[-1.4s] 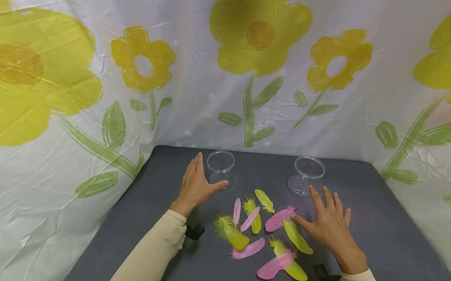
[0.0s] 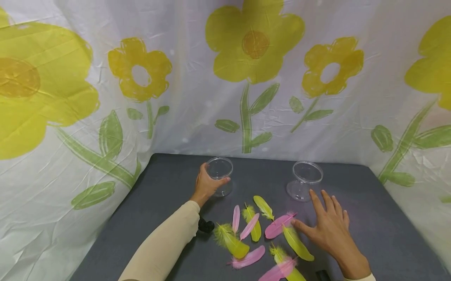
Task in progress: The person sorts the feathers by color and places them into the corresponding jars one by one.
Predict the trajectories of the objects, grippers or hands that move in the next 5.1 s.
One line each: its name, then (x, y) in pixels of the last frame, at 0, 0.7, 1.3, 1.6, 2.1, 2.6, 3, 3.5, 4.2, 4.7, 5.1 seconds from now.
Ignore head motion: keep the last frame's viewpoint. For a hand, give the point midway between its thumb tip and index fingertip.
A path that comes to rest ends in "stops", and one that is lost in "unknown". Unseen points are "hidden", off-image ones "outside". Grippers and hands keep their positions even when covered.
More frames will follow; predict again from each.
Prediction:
clear plastic jar: (220, 177) (202, 184) (188, 197) (187, 201) stops
large pink feather: (278, 226) (278, 226) (278, 226) (278, 226) (278, 226) (278, 226) (279, 227) (281, 226) (287, 208) (277, 194) (258, 185)
left hand: (214, 169) (196, 177) (181, 191) (181, 196) stops
right hand: (297, 206) (297, 205) (301, 198) (310, 191) (306, 193) (295, 204) (292, 209) (293, 208) (302, 190) (292, 176) (273, 166)

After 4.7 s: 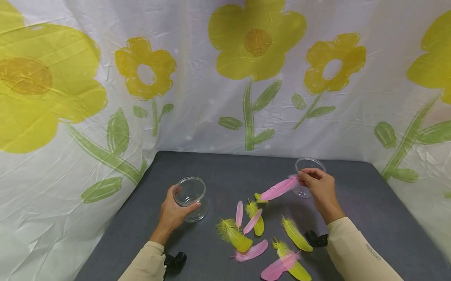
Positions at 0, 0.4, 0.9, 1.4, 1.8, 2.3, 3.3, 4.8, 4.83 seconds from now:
large pink feather: (279, 189) (261, 181) (236, 175) (211, 174) (199, 179) (192, 192) (195, 199) stops
right hand: (294, 172) (276, 162) (251, 155) (227, 153) (212, 157) (197, 173) (199, 174) (239, 171) (239, 172)

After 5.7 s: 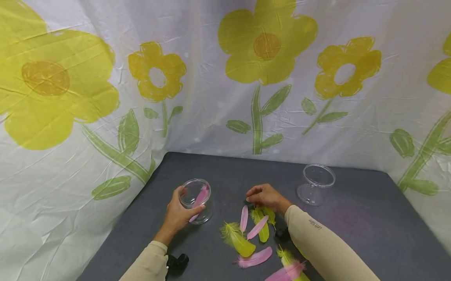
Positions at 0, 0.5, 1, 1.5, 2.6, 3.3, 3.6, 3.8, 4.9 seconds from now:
small pink feather: (244, 219) (244, 218) (247, 213) (252, 200) (246, 174) (223, 168) (211, 169) (207, 172) (200, 194)
right hand: (243, 198) (241, 204) (244, 198) (252, 186) (247, 159) (225, 152) (214, 154) (209, 157) (196, 177)

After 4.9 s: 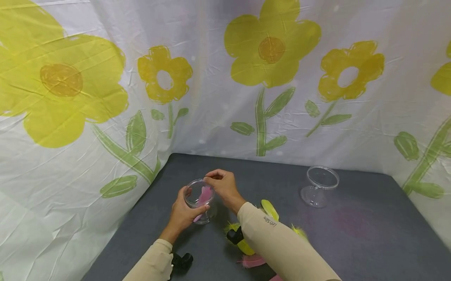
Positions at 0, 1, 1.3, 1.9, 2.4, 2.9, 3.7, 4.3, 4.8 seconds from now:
slender pink feather: (261, 229) (261, 229) (261, 229) (261, 229) (261, 229) (261, 229) (261, 229) (262, 230) (270, 215)
right hand: (201, 177) (227, 168) (240, 168) (267, 173) (272, 185) (270, 194) (268, 212) (266, 216) (273, 200)

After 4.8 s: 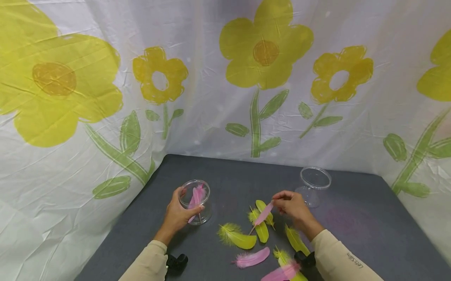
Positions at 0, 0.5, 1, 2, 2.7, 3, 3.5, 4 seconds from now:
slender pink feather: (264, 214) (269, 190) (251, 177) (214, 171) (201, 183) (199, 186) (197, 195) (197, 197)
right hand: (267, 200) (273, 177) (257, 164) (221, 158) (206, 169) (204, 173) (200, 182) (197, 186)

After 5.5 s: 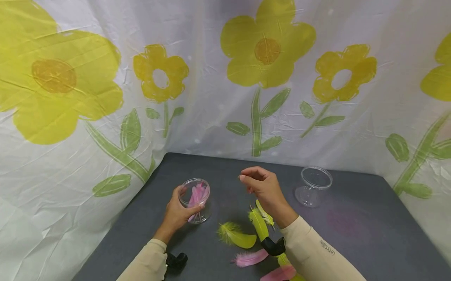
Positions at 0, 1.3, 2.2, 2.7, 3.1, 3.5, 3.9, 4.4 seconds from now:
broad pink feather: (279, 274) (279, 274) (279, 274) (279, 274) (279, 274) (280, 274) (284, 268) (288, 240)
right hand: (237, 175) (294, 194) (299, 232) (295, 244) (294, 252) (293, 254) (298, 246) (307, 219)

